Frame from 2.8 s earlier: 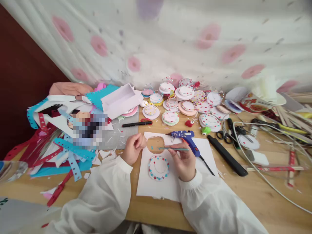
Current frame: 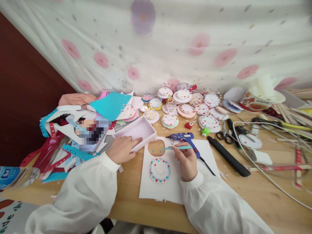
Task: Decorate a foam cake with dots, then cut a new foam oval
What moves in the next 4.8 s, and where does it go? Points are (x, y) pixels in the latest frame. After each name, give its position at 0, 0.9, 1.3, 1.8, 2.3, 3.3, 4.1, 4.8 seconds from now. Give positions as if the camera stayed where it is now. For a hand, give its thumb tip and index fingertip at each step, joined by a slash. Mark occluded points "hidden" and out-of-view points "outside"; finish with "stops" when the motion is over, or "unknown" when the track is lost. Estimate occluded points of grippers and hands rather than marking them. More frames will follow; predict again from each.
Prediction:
teal tweezers: (178, 148) (159, 144) (154, 143) (161, 139) (165, 141) (181, 149) (177, 152) (176, 152)
pale pink open box: (135, 134) (137, 139) (137, 138) (137, 138) (137, 138) (129, 128) stops
left hand: (133, 150)/(142, 139) (135, 155)/(138, 153) (136, 156)/(138, 153) (135, 155)/(138, 153) (135, 154)/(138, 152) (131, 141)/(134, 133) (157, 150)/(156, 153) (158, 152)/(158, 153)
right hand: (174, 146)/(177, 147) (154, 142)/(152, 142) (153, 142)/(150, 143) (158, 139)/(158, 140) (162, 140)/(164, 141) (176, 147)/(180, 148) (172, 152)/(177, 152) (172, 152)/(177, 154)

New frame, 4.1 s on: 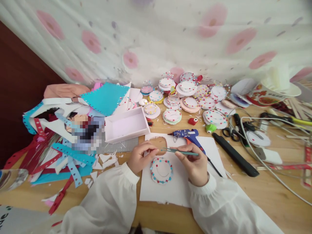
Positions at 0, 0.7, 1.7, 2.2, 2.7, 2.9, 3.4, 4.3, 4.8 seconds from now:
teal tweezers: (181, 152) (180, 153) (181, 152) (179, 152) (181, 152) (181, 151) (184, 156) (145, 162) (158, 160)
left hand: (158, 150)/(158, 153) (159, 152)/(159, 153) (157, 149)/(157, 152) (156, 148)/(158, 150) (146, 140)/(148, 139) (147, 140)/(147, 140) (156, 148)/(159, 158) (150, 144)/(147, 155) (157, 148)/(153, 163)
right hand: (176, 152)/(181, 152) (176, 153)/(181, 154) (176, 152)/(181, 152) (175, 151)/(180, 152) (176, 150)/(180, 152) (177, 150)/(181, 151) (181, 156)/(181, 158) (165, 171)/(166, 172) (160, 161)/(154, 159)

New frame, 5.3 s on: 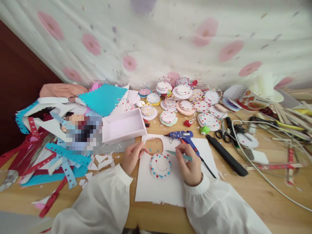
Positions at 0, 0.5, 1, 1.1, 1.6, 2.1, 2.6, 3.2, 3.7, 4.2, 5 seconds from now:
teal tweezers: (177, 154) (180, 150) (158, 138) (156, 138) (166, 139) (169, 150) (173, 150) (172, 152) (179, 149) (182, 147) (183, 147)
left hand: (143, 141)/(148, 153) (145, 145)/(147, 160) (134, 140)/(135, 155) (134, 140)/(135, 155) (138, 140)/(142, 150) (151, 149)/(151, 150) (150, 148)/(152, 151) (151, 151)/(153, 152) (157, 162)/(156, 154) (156, 177)/(162, 156) (158, 176)/(165, 156)
right hand: (179, 152)/(177, 151) (177, 150)/(175, 147) (155, 138)/(155, 138) (153, 137)/(153, 138) (163, 139)/(163, 138) (167, 150)/(165, 149) (171, 150)/(168, 148) (169, 151)/(168, 150) (177, 147)/(175, 147) (181, 145)/(179, 146) (181, 146)/(179, 146)

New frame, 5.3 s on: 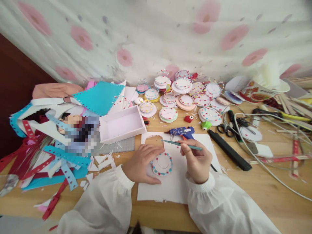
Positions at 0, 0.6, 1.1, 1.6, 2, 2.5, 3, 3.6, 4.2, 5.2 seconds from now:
teal tweezers: (184, 145) (155, 156) (142, 162) (146, 168) (147, 168) (148, 168) (146, 167) stops
blue hot glue gun: (186, 133) (186, 133) (186, 133) (186, 133) (186, 133) (186, 133) (186, 133) (188, 132) (184, 139) (192, 134)
left hand: (161, 184)/(166, 150) (156, 154)/(159, 162) (147, 147)/(145, 158) (154, 155)/(150, 166) (155, 157)/(152, 167) (155, 157)/(152, 167) (152, 153)/(150, 164) stops
right hand: (182, 142)/(180, 143) (162, 170)/(152, 167) (186, 141)/(193, 136) (160, 147)/(156, 148) (158, 149)/(158, 154) (159, 149)/(158, 153) (180, 138)/(188, 135) (181, 142)/(193, 136) (180, 147)/(192, 143) (187, 142)/(198, 137)

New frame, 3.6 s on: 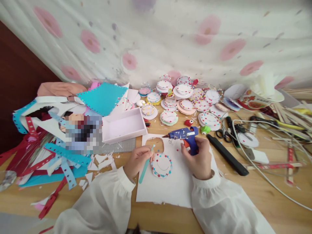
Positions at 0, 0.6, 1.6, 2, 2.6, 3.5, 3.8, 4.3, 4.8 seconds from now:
teal tweezers: (146, 165) (146, 167) (146, 167) (147, 166) (156, 164) (180, 155) (176, 156) stops
blue hot glue gun: (188, 135) (184, 142) (192, 137) (193, 137) stops
left hand: (153, 152)/(150, 163) (153, 153)/(150, 164) (154, 153)/(150, 163) (154, 153)/(150, 163) (159, 148)/(155, 158) (166, 177)/(167, 155) (166, 173)/(166, 156) stops
right hand: (181, 145)/(193, 139) (180, 150)/(191, 147) (187, 145)/(198, 141) (192, 144)/(199, 138) (158, 166)/(154, 166) (179, 151)/(184, 153) (175, 152)/(180, 155) (174, 154)/(179, 156) (173, 154)/(179, 157)

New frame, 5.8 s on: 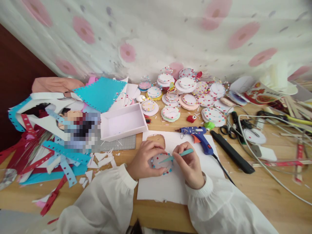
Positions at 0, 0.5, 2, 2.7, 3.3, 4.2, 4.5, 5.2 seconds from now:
teal tweezers: (176, 156) (177, 156) (175, 153) (180, 152) (178, 159) (188, 150) (186, 151) (179, 153)
left hand: (166, 170)/(168, 155) (166, 170)/(168, 155) (169, 170)/(166, 154) (167, 168)/(166, 152) (168, 169)/(166, 153) (169, 173)/(167, 154) (161, 158)/(167, 151) (159, 152)/(159, 153)
right hand: (176, 152)/(181, 154) (176, 152)/(182, 154) (176, 149)/(177, 151) (178, 152)/(176, 151) (173, 161)/(173, 160) (185, 150)/(184, 148) (184, 151)/(184, 149) (178, 154)/(177, 152)

